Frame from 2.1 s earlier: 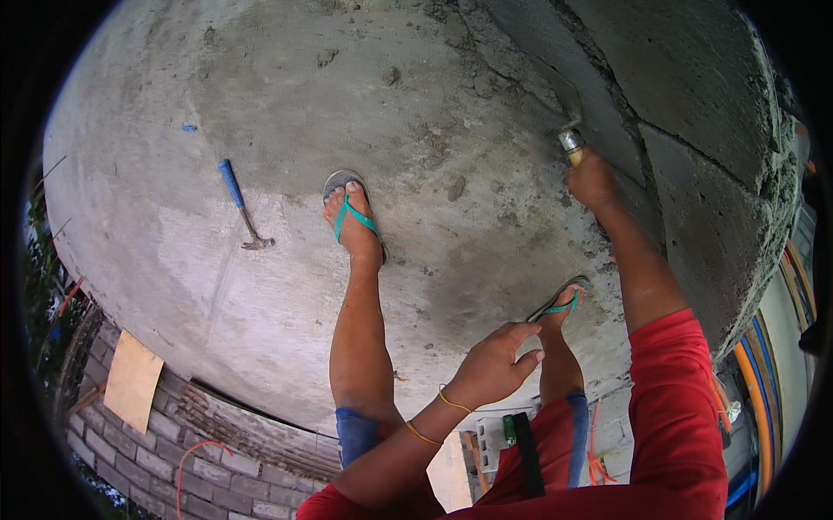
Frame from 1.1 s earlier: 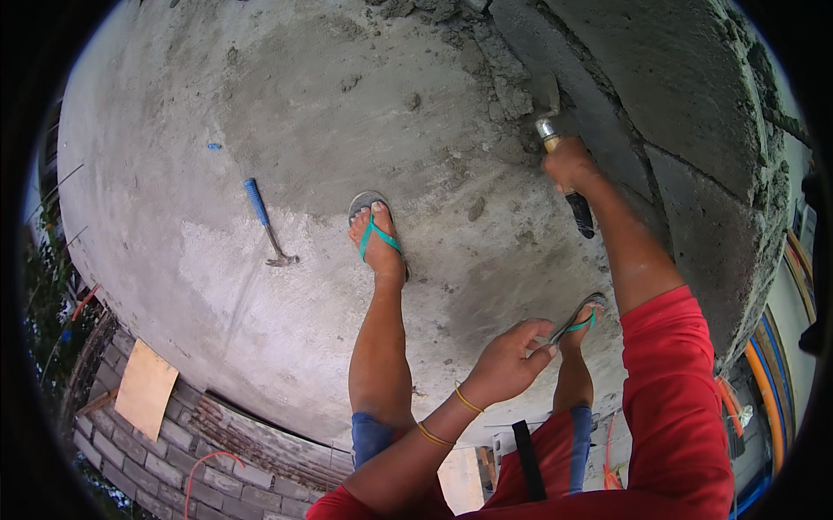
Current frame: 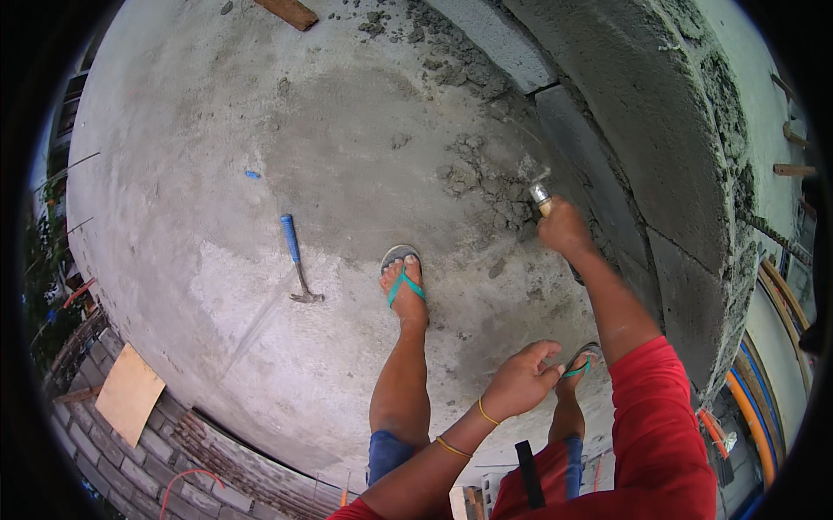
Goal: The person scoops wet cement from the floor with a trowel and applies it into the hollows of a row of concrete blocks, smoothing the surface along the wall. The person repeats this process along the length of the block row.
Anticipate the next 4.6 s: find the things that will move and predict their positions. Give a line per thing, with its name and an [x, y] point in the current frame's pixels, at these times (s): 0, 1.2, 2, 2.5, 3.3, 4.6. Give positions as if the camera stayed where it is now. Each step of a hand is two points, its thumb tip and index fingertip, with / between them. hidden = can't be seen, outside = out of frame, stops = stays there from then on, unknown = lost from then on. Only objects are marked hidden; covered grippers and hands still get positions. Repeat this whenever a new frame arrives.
wooden-handled steel trowel: [539, 192] [516, 234] [612, 295] [600, 327] [615, 323] [573, 339]
left hand: [558, 369]/[555, 349] [540, 356]/[539, 334] [549, 402]/[548, 385] [542, 396]/[541, 380] [538, 399]/[538, 385] [531, 392]/[533, 380]
right hand: [546, 219]/[551, 204] [518, 256]/[527, 240] [609, 318]/[614, 306] [602, 343]/[606, 331] [616, 340]/[618, 328] [572, 357]/[576, 349]

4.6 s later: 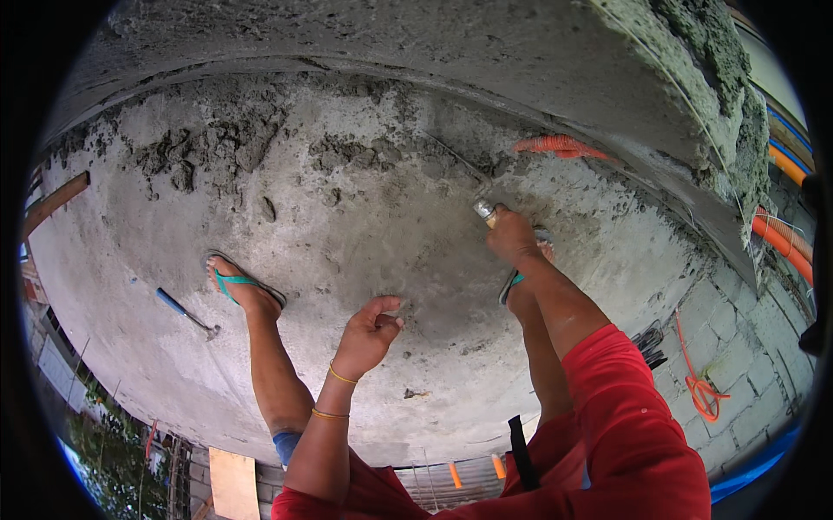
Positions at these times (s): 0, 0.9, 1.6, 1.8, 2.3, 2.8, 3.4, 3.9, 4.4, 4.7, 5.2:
wooden-handled steel trowel: [484, 208] [417, 232] [365, 154] [257, 189] [229, 174] [270, 88] [251, 148] [262, 167] [177, 192] [263, 216] [148, 236]
left hand: [399, 324]/[400, 305] [282, 321]/[279, 302] [207, 317]/[197, 297] [201, 315]/[192, 296] [172, 313]/[163, 297] [176, 308]/[167, 289] [183, 300]/[174, 282] [144, 301]/[137, 286] [128, 318]/[118, 306] [129, 314]/[118, 301] [131, 318]/[122, 316]
right hand: [498, 232]/[501, 218] [381, 243]/[390, 244] [333, 178]/[345, 177] [265, 212]/[276, 200] [219, 201]/[230, 194] [283, 103]/[292, 88] [258, 163]/[268, 144] [267, 194]/[274, 178] [178, 220]/[182, 215] [247, 236]/[255, 229] [151, 266]/[160, 253]

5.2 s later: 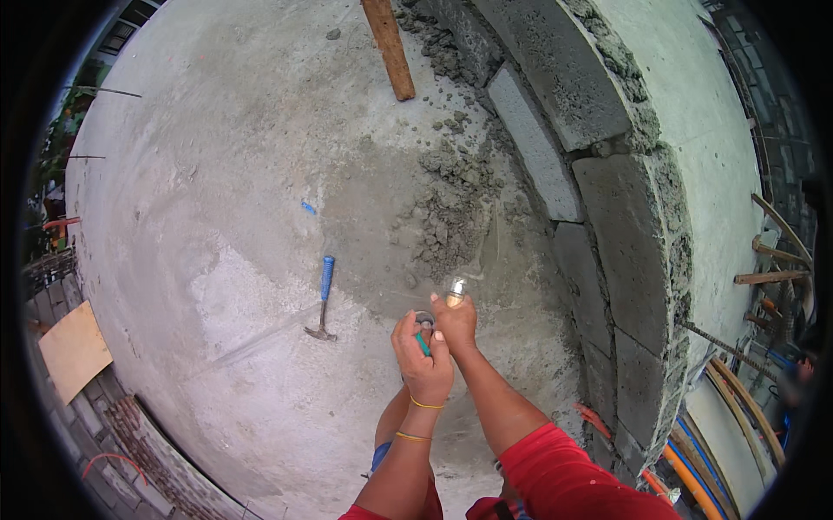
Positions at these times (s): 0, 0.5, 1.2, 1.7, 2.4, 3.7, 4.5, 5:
wooden-handled steel trowel: [459, 285] [563, 300] [519, 164] [484, 169] [473, 145] [483, 142] [432, 40] [422, 21]
left hand: [438, 339]/[416, 317] [420, 339]/[411, 320] [464, 205]/[463, 191] [442, 224]/[443, 212] [441, 198]/[442, 190] [455, 205]/[455, 199] [423, 113]/[427, 112] [423, 112]/[428, 110]
right hand: [432, 296]/[447, 301] [550, 329]/[558, 332] [516, 166]/[522, 185] [483, 165]/[496, 182] [468, 140]/[487, 155] [482, 144]/[491, 163] [428, 37]/[438, 55] [415, 22]/[427, 38]

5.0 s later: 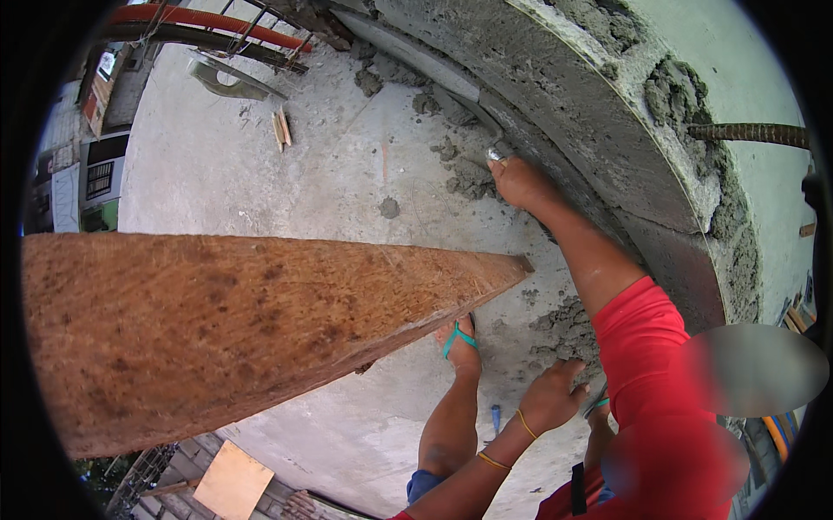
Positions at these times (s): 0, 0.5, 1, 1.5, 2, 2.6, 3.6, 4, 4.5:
wooden-handled steel trowel: [495, 152] [496, 179] [436, 114] [542, 200] [556, 366] [388, 128] [446, 110] [339, 100] [388, 142]
left hand: [583, 387]/[580, 364] [584, 386]/[583, 364] [560, 393]/[563, 364] [592, 388]/[585, 371] [542, 411]/[535, 402] [403, 424]/[397, 403] [360, 442]/[342, 415] [326, 363]/[321, 333] [328, 358]/[332, 336]
right hand: [493, 167]/[511, 173] [494, 179]/[511, 182] [435, 125]/[451, 143] [547, 229]/[555, 222] [555, 400]/[572, 389] [381, 137]/[416, 155] [437, 124]/[464, 119] [327, 107]/[339, 117] [370, 154]/[379, 156]

